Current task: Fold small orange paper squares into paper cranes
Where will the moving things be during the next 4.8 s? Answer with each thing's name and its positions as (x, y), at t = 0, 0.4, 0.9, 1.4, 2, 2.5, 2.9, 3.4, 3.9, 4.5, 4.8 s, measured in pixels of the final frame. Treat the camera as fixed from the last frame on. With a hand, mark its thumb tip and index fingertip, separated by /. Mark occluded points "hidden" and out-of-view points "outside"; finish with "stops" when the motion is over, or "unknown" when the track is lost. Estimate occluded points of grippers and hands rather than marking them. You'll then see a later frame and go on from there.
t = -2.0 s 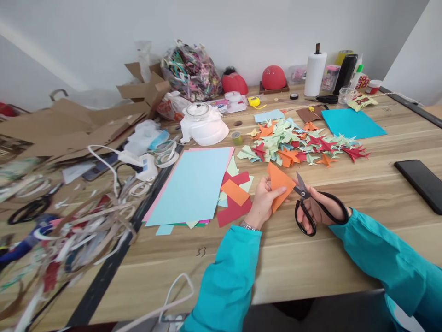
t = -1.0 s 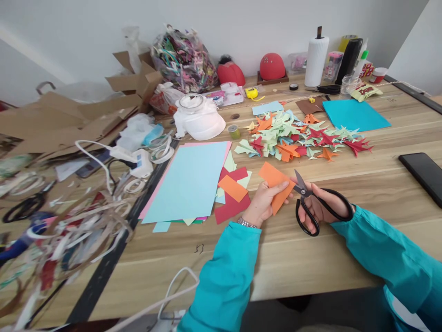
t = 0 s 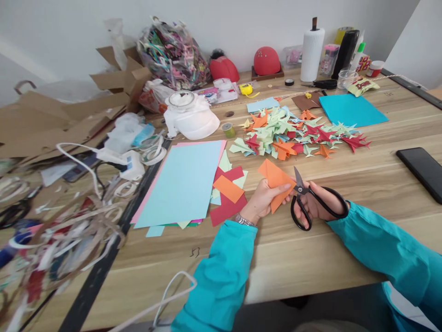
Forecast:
orange paper square: (277, 180) (278, 179) (276, 179) (277, 179) (277, 180) (276, 181) (276, 181) (275, 180) (281, 187) (278, 185) (282, 189)
left hand: (293, 185)/(295, 181) (290, 181)/(294, 181) (289, 182)/(289, 181) (290, 182)/(290, 182) (290, 183)/(288, 184) (288, 185)/(288, 186) (289, 185)/(288, 187) (288, 186)/(287, 186) (288, 183)/(293, 183) (286, 182)/(286, 186) (291, 188)/(292, 187)
right hand: (307, 181)/(301, 214) (308, 180)/(296, 210) (306, 177)/(286, 181) (308, 174)/(284, 183) (310, 174)/(284, 185) (311, 176)/(288, 181) (311, 177)/(288, 182) (312, 176)/(288, 186) (311, 177)/(287, 194) (314, 172)/(286, 187) (313, 175)/(287, 194)

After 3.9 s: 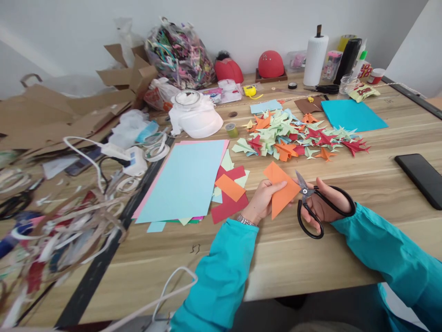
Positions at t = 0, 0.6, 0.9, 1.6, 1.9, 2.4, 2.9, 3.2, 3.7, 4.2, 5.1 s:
black-handled scissors: (309, 194) (310, 192) (311, 194) (311, 192) (311, 190) (319, 183) (315, 183) (321, 182) (319, 182) (318, 182) (308, 197)
orange paper square: (282, 187) (279, 185) (283, 190) (286, 188) (285, 187) (280, 178) (294, 183) (300, 181) (300, 186) (283, 173) (273, 171)
left hand: (290, 183)/(294, 184) (288, 182)/(287, 186) (292, 189)/(293, 188) (288, 181)/(287, 186) (285, 180)/(286, 185) (276, 171)/(281, 175) (294, 191)/(302, 179) (288, 185)/(289, 166) (299, 189)/(297, 187) (286, 180)/(286, 180) (280, 176)/(276, 175)
right hand: (312, 179)/(288, 195) (315, 174)/(287, 188) (313, 176)/(288, 195) (317, 172)/(290, 195) (319, 171)/(291, 188) (324, 167)/(296, 177) (307, 197)/(301, 188) (306, 193)/(308, 184) (306, 197)/(303, 179) (313, 185)/(301, 177) (311, 191)/(291, 203)

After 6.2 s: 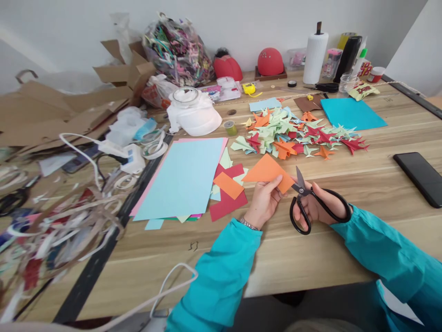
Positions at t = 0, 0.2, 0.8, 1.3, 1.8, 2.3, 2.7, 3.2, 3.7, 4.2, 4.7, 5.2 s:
black-handled scissors: (306, 193) (306, 193) (304, 193) (304, 192) (306, 190) (306, 190) (307, 191) (309, 192) (307, 192) (311, 186) (323, 180) (327, 181)
right hand: (310, 183)/(284, 187) (309, 182)/(284, 191) (307, 184)/(285, 197) (312, 179)/(285, 188) (312, 176)/(285, 185) (314, 176)/(284, 185) (313, 175)/(285, 189) (312, 175)/(285, 193) (313, 174)/(284, 185) (319, 170)/(289, 177) (307, 184)/(313, 168) (326, 186)/(333, 183)

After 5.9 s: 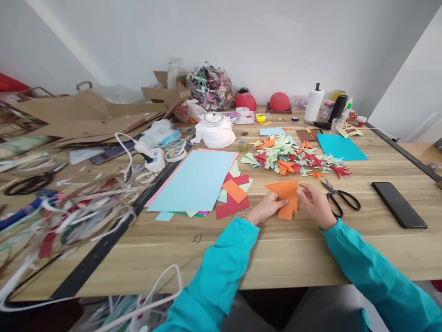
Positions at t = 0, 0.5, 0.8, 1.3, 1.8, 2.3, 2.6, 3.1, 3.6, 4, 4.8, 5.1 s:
orange paper square: (285, 190) (294, 186) (292, 190) (290, 192) (289, 191) (287, 189) stops
L-shaped orange paper scrap: (287, 210) (240, 194) (234, 195) stops
left hand: (294, 204)/(293, 200) (237, 199)/(238, 192) (289, 192)/(281, 174) (285, 190)/(281, 180) (284, 189)/(280, 180) (282, 188)/(278, 178) (278, 186)/(274, 177) (280, 186)/(276, 177) (281, 186)/(278, 178) (280, 184)/(278, 178) (293, 200)/(280, 177) (291, 196)/(279, 177)
right hand: (298, 191)/(297, 186) (302, 185)/(302, 191) (298, 189)/(298, 195) (300, 185)/(298, 193) (298, 188)/(299, 194) (296, 192)/(296, 195) (296, 193)/(296, 197) (297, 191)/(296, 195) (297, 190)/(298, 196) (297, 189)/(297, 195) (293, 196)/(293, 202) (296, 191)/(295, 199)

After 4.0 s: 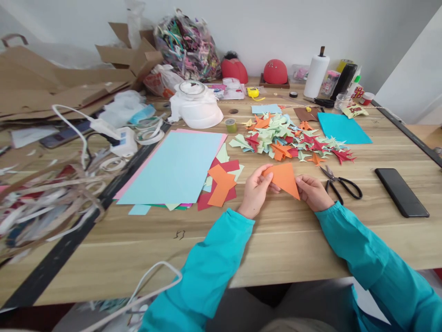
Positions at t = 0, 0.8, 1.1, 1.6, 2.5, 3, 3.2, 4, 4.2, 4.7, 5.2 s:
left hand: (275, 173)/(273, 165) (290, 191)/(275, 163) (288, 187)/(274, 163) (287, 188)/(275, 160) (281, 181)/(274, 162) (275, 184)/(277, 160) (279, 190)/(288, 178) (274, 193)/(277, 193) (275, 189)/(270, 199) (270, 184)/(267, 193) (269, 185)/(267, 194)
right hand: (295, 179)/(295, 185) (290, 187)/(290, 192) (294, 181)/(293, 189) (288, 186)/(290, 187) (298, 181)/(300, 165) (301, 181)/(298, 177) (304, 180)/(298, 175) (294, 192)/(294, 192) (293, 189)/(296, 190) (292, 183)/(300, 189) (296, 184)/(300, 190)

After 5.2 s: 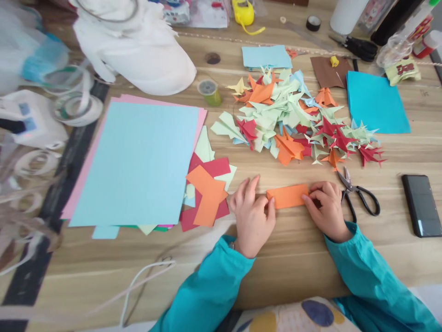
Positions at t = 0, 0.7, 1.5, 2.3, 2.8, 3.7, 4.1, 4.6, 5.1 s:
left hand: (272, 200)/(269, 210) (270, 201)/(269, 203) (302, 230)/(292, 204) stops

